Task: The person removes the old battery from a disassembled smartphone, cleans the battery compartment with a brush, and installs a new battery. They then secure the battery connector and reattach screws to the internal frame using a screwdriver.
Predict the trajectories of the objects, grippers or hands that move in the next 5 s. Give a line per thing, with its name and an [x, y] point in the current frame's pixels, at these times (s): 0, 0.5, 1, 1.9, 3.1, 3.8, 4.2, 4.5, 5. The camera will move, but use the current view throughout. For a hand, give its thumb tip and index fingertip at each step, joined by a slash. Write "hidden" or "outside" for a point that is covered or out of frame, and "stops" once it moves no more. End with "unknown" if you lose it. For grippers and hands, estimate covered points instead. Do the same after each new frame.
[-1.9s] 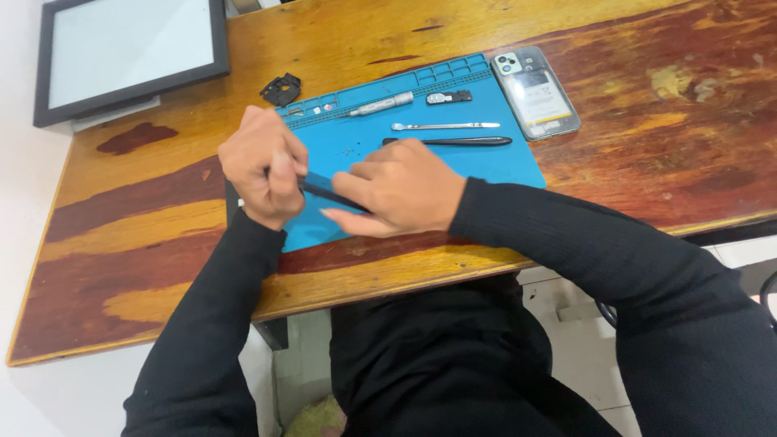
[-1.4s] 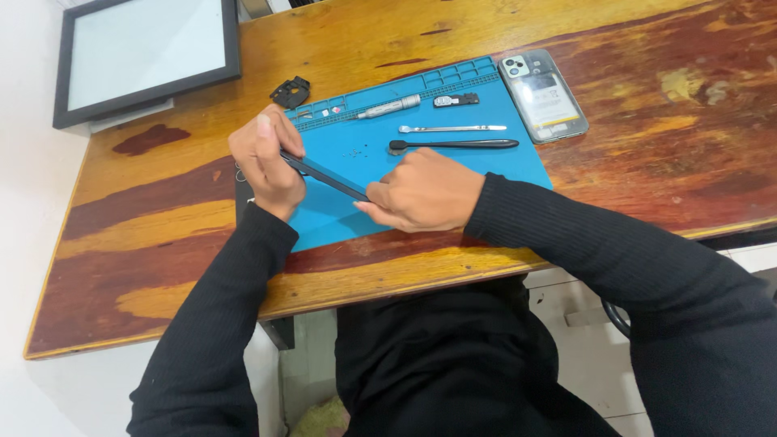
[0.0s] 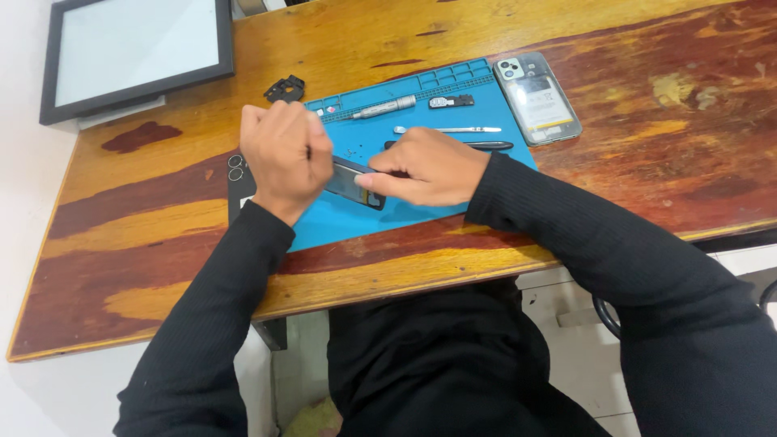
opened black smartphone with exposed battery: [344, 177] [324, 171] [317, 178] [330, 158] [316, 158] [305, 118] [339, 92] [355, 102] [360, 184]
left hand: [318, 115]/[310, 142] [258, 102]/[285, 145] [243, 100]/[287, 145] [291, 107]/[330, 151] [254, 105]/[309, 147] [227, 100]/[288, 79] [282, 85]/[326, 96] [256, 79]/[292, 63] [351, 229]/[352, 153]
right hand: [366, 184]/[399, 193] [349, 206]/[388, 203] [341, 215]/[376, 204] [347, 201]/[374, 188] [341, 226]/[374, 210] [359, 166]/[376, 182] [405, 73]/[393, 113] [415, 64]/[409, 102] [391, 141]/[424, 171]

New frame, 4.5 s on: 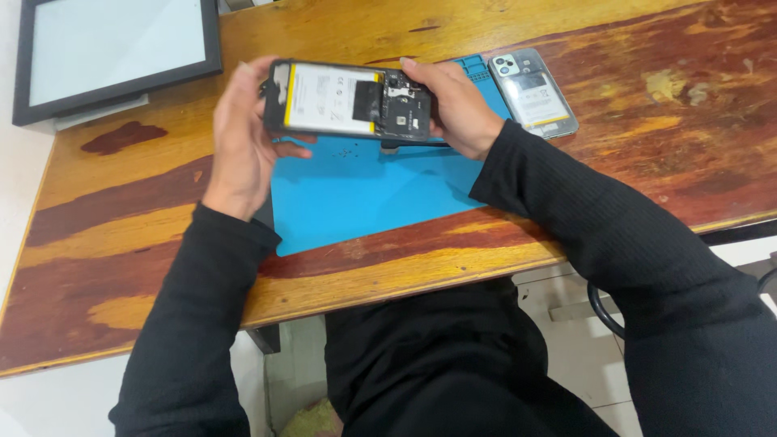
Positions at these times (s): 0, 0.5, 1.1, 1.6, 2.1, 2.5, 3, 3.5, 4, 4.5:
opened black smartphone with exposed battery: [347, 101] [353, 185] [358, 198] [361, 207] [359, 201] [359, 209] stops
silver precision screwdriver: [378, 106] [378, 106] [378, 106] [378, 106] [378, 106] [378, 106] [375, 94] [409, 69] [397, 66] [392, 71]
left hand: [246, 76]/[282, 60] [344, 231]/[344, 153] [344, 240]/[347, 171] [342, 248]/[345, 184] [339, 242]/[338, 184] [318, 169]/[317, 161] [330, 156]/[320, 154] [347, 117]/[345, 136] [345, 97]/[354, 127] [348, 96]/[359, 123]
right hand: [409, 62]/[402, 101] [384, 141]/[418, 172] [411, 234]/[412, 165] [423, 243]/[416, 178] [416, 238]/[407, 178] [382, 169]/[397, 144] [395, 87]/[396, 75] [416, 41]/[422, 38] [411, 46]/[414, 30] [400, 58]/[405, 44]

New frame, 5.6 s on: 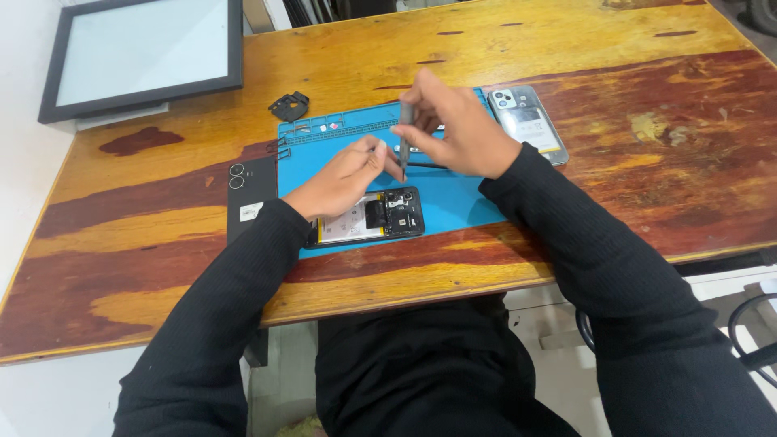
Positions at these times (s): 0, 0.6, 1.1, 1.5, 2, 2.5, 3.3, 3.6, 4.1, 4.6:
silver precision screwdriver: [404, 140] [398, 149] [398, 150] [400, 150] [400, 150] [400, 151] [397, 155] [399, 155] [397, 157] [398, 148]
left hand: [385, 147]/[394, 170] [385, 156]/[393, 187] [387, 156]/[393, 189] [389, 159]/[393, 188] [389, 158]/[393, 187] [389, 161]/[395, 190] [383, 148]/[389, 170] [348, 133]/[348, 145] [355, 167]/[355, 160] [359, 153]/[353, 151]
right hand: [398, 132]/[412, 107] [392, 149]/[403, 122] [393, 148]/[402, 123] [393, 148]/[404, 121] [395, 149]/[404, 121] [395, 150]/[406, 124] [392, 146]/[405, 129] [394, 144]/[404, 132] [389, 156]/[403, 134] [393, 150]/[398, 121]

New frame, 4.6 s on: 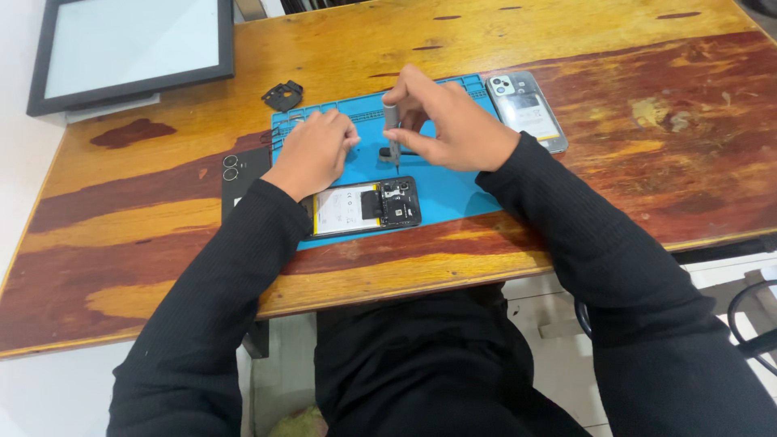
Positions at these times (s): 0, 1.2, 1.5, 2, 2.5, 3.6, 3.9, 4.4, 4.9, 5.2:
silver precision screwdriver: [393, 134] [400, 84] [398, 86] [400, 85] [412, 85] [418, 86] stops
left hand: [356, 140]/[349, 138] [360, 111]/[363, 128] [363, 112]/[368, 130] [363, 113]/[368, 133] [376, 127]/[377, 141] [385, 142]/[381, 161] [377, 132]/[389, 151] [373, 161]/[373, 158] [380, 188]/[378, 181] [382, 178]/[376, 174]
right hand: [390, 137]/[395, 105] [403, 88]/[431, 59] [402, 90]/[430, 64] [403, 88]/[431, 65] [415, 87]/[448, 60] [424, 77]/[447, 44] stops

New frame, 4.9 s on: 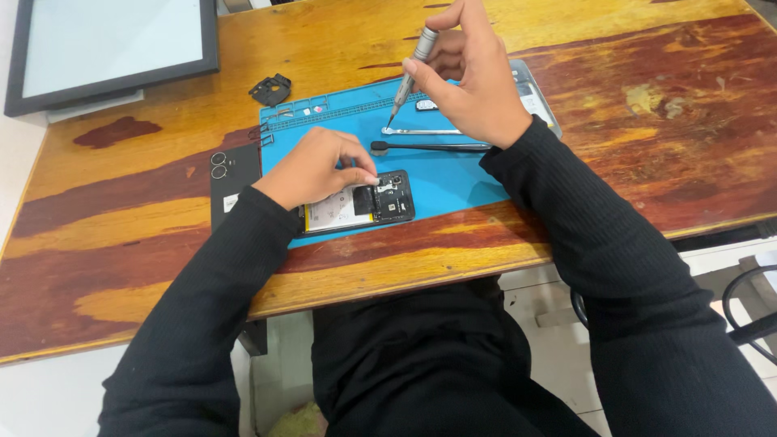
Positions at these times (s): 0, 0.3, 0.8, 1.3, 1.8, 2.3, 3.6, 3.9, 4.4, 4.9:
silver precision screwdriver: [410, 75] [413, 77] [410, 78] [410, 77] [411, 78] [412, 77] [379, 130] [380, 131] [379, 131] [384, 108]
left hand: [372, 183]/[370, 176] [374, 172]/[368, 168] [366, 179]/[369, 173] [368, 176]/[368, 171] [368, 178]/[367, 174] [367, 178]/[362, 175] [360, 184]/[360, 179] [360, 182]/[361, 177] [360, 184]/[360, 173] [368, 162]/[361, 156]
right hand: [411, 66]/[434, 30] [412, 65]/[438, 33] [412, 68]/[437, 33] [411, 67]/[436, 31] [412, 67]/[435, 35] [413, 68]/[436, 36] [376, 124]/[390, 93] [376, 127]/[390, 93] [375, 125]/[390, 93] [383, 104]/[402, 71]

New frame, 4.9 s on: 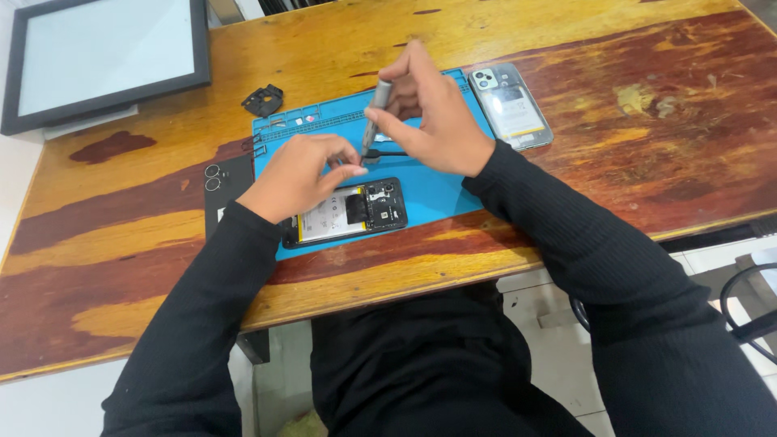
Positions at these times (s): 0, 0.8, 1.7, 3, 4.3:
silver precision screwdriver: [374, 119] [384, 99] [382, 102] [385, 104] [374, 183]
left hand: [361, 172]/[355, 166] [358, 161]/[347, 154] [356, 155]/[346, 152] [355, 153]/[345, 150] [381, 233]/[380, 220]
right hand: [373, 115]/[390, 81] [388, 95]/[418, 66] [387, 104]/[411, 70] [392, 105]/[416, 74] [369, 178]/[369, 142]

